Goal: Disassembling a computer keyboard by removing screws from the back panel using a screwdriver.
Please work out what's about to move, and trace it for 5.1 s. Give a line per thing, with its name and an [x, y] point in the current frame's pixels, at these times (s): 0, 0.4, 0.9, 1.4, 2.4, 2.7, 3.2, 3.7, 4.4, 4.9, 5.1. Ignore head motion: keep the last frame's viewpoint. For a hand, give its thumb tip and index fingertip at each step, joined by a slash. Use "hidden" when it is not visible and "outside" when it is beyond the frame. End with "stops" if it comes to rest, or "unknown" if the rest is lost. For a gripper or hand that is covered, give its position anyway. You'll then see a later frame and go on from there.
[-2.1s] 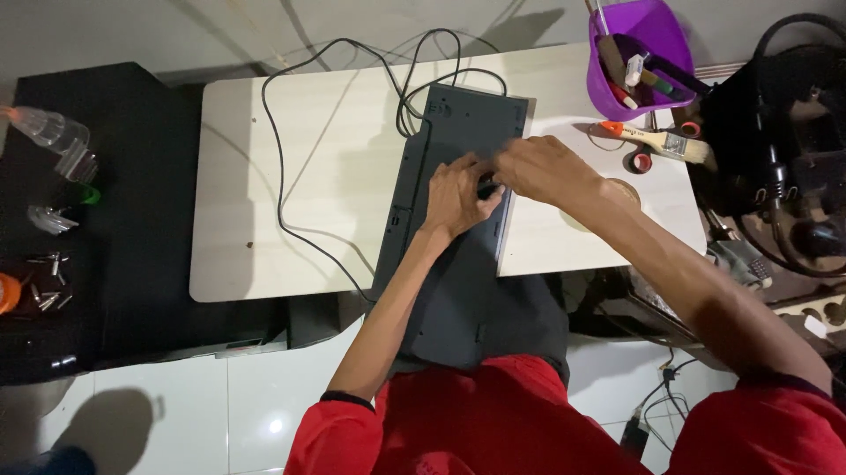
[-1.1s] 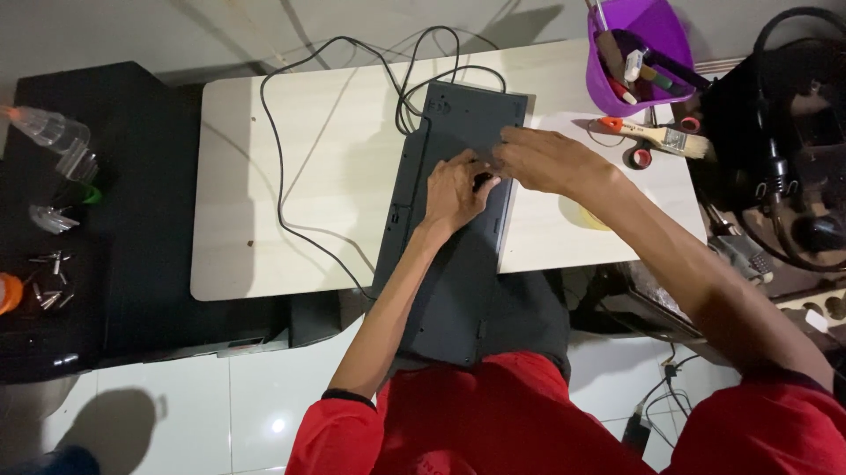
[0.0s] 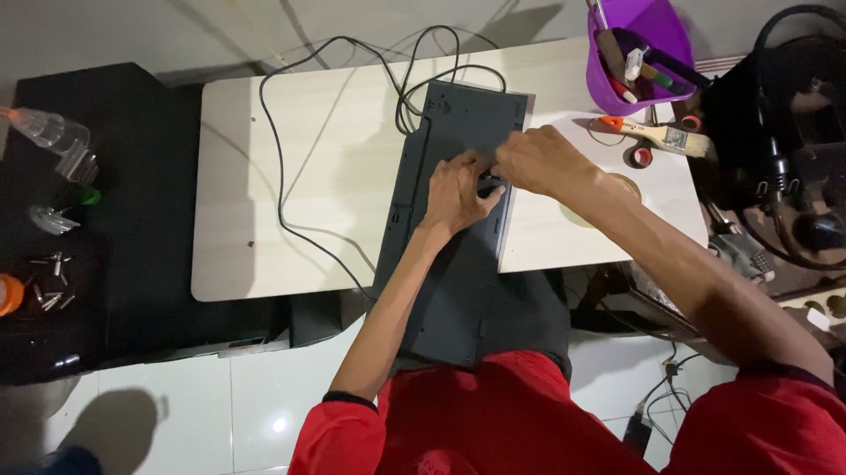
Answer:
small orange-handled screwdriver: [494, 170] [495, 170] [495, 171] [494, 171] [496, 173] [498, 174] [499, 170] [499, 171] [500, 171] [514, 174] [512, 172]
left hand: [500, 187]/[493, 173] [501, 187]/[491, 176] [501, 189]/[492, 176] [497, 178]/[493, 179] [495, 182]/[491, 182] [500, 187]/[493, 175] [512, 200]/[495, 171] [510, 200]/[493, 173] [513, 202]/[496, 171] [551, 401]/[552, 363] [489, 406]/[488, 409]

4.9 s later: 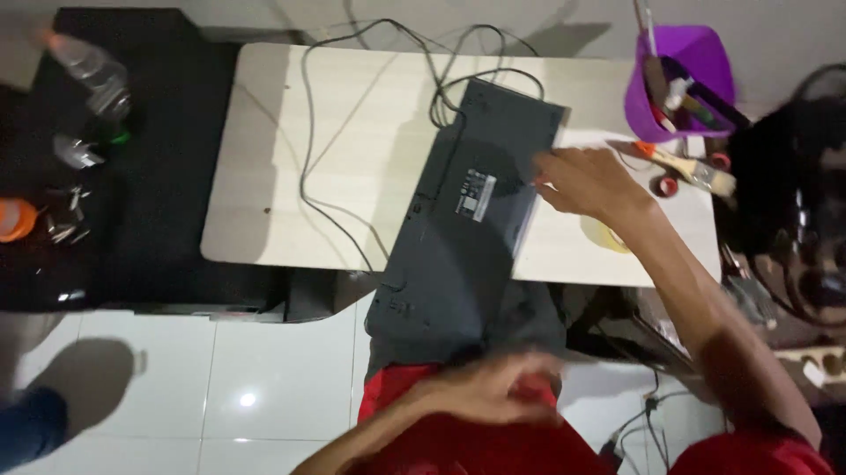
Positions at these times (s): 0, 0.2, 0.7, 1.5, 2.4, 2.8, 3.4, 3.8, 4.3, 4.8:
black wired keyboard: [465, 214] [465, 214] [453, 225] [397, 202] [398, 201] [396, 209] stops
small orange-handled screwdriver: [542, 183] [540, 181] [540, 182] [481, 190] [488, 219] [483, 247] [475, 212] [463, 211] stops
left hand: [553, 411]/[555, 375] [485, 408]/[480, 411] [420, 336]/[418, 324] [333, 285]/[338, 281] [339, 280]/[344, 280] [444, 228]/[454, 243] [444, 224]/[454, 243] [445, 230]/[448, 258] [448, 233]/[451, 251] [450, 233]/[455, 247]
right hand: [543, 183]/[545, 177] [543, 183]/[549, 180] [535, 183]/[538, 182] [482, 187]/[486, 191] [479, 201]/[490, 205] [473, 224]/[487, 228] [473, 210]/[484, 205] [459, 210]/[468, 209] [460, 208]/[465, 211] [469, 210]/[464, 219]

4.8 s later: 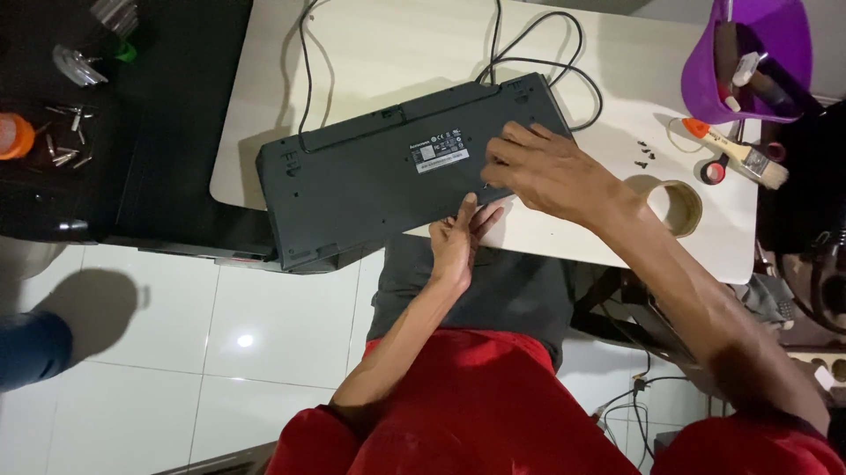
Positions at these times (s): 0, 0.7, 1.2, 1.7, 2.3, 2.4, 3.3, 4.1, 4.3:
left hand: [477, 200]/[481, 215] [476, 198]/[473, 225] [475, 197]/[477, 224] [476, 195]/[471, 228] [473, 198]/[460, 221] [472, 194]/[460, 220] [474, 195]/[470, 233] [468, 193]/[465, 235] [469, 194]/[467, 228]
right hand: [504, 176]/[498, 186] [503, 178]/[498, 185] [487, 178]/[491, 159] [488, 179]/[486, 171] [486, 186]/[488, 159] [498, 190]/[488, 170] [495, 180]/[502, 174] [492, 190]/[501, 185] [486, 184]/[501, 186]

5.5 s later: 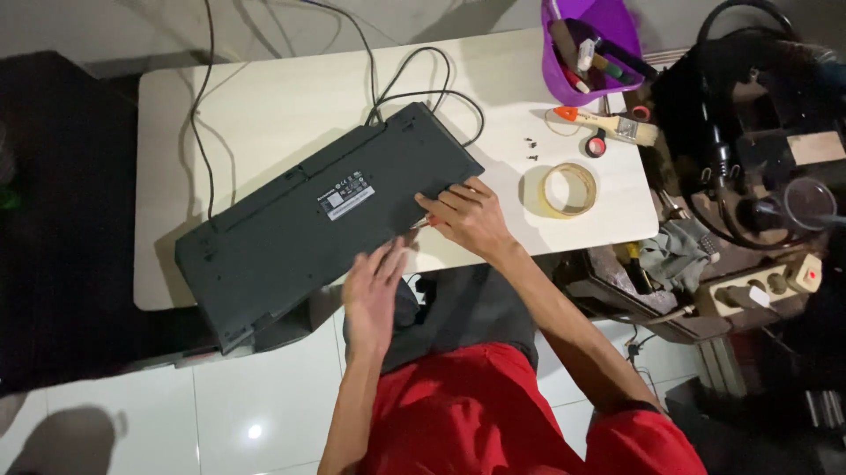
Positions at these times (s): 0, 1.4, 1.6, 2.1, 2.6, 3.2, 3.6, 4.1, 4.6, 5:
black wired keyboard: [328, 222] [347, 209] stops
small orange-handled screwdriver: [431, 219] [544, 149] [512, 146] [365, 264] [371, 273] [363, 265] [354, 248] [345, 257] stops
left hand: [362, 256]/[376, 245] [323, 282]/[333, 277] [320, 283]/[329, 278] [325, 284]/[339, 286] [316, 281]/[330, 278] [323, 283]/[336, 294] [338, 270]/[338, 280] [335, 263]/[324, 270] stops
right hand: [425, 207]/[423, 203] [535, 133]/[532, 129] [494, 142]/[486, 139] [341, 263]/[336, 261] [361, 265]/[338, 266] [347, 267]/[335, 265] [361, 254]/[345, 246] [350, 258]/[346, 261] [346, 261]/[347, 263] [343, 262]/[345, 264]

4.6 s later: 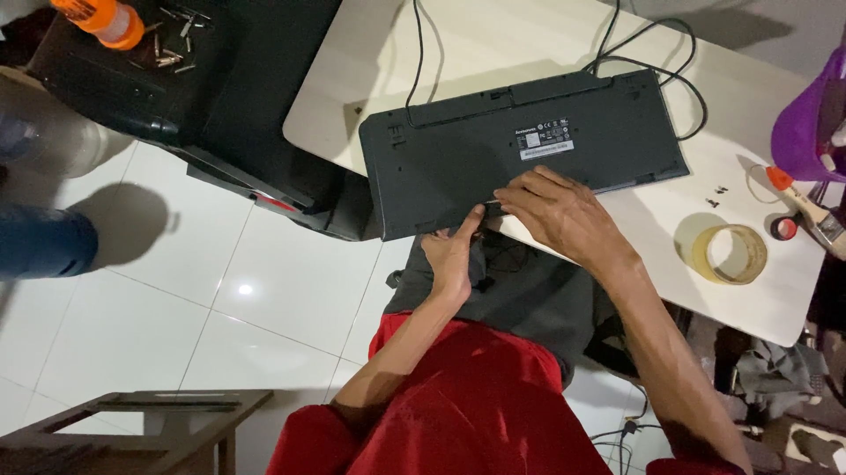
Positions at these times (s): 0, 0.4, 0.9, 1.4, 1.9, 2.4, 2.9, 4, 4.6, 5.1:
left hand: [492, 195]/[455, 200] [490, 198]/[454, 198] [485, 201]/[473, 209] [482, 210]/[467, 213] [477, 200]/[466, 211] [473, 201]/[459, 206] [476, 203]/[466, 214] [483, 209]/[468, 211] [476, 228]/[466, 226] [495, 208]/[468, 204]
right hand: [504, 204]/[501, 206] [499, 204]/[499, 206] [507, 209]/[499, 206] [475, 201]/[482, 198] [492, 203]/[490, 194] [505, 202]/[494, 206] [498, 199]/[506, 209] [475, 201]/[488, 204] [477, 190]/[482, 206] [479, 191]/[480, 193]

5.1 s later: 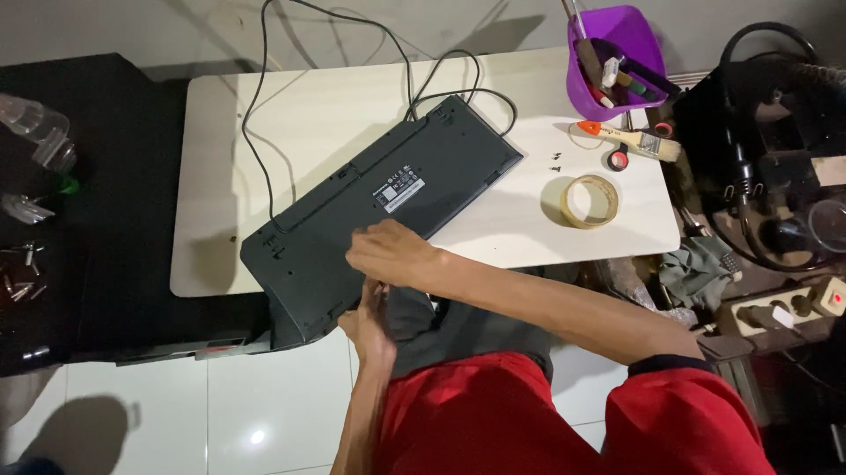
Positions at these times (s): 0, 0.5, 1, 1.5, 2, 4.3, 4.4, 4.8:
left hand: [375, 263]/[362, 267] [361, 282]/[368, 279] [363, 259]/[364, 266] stops

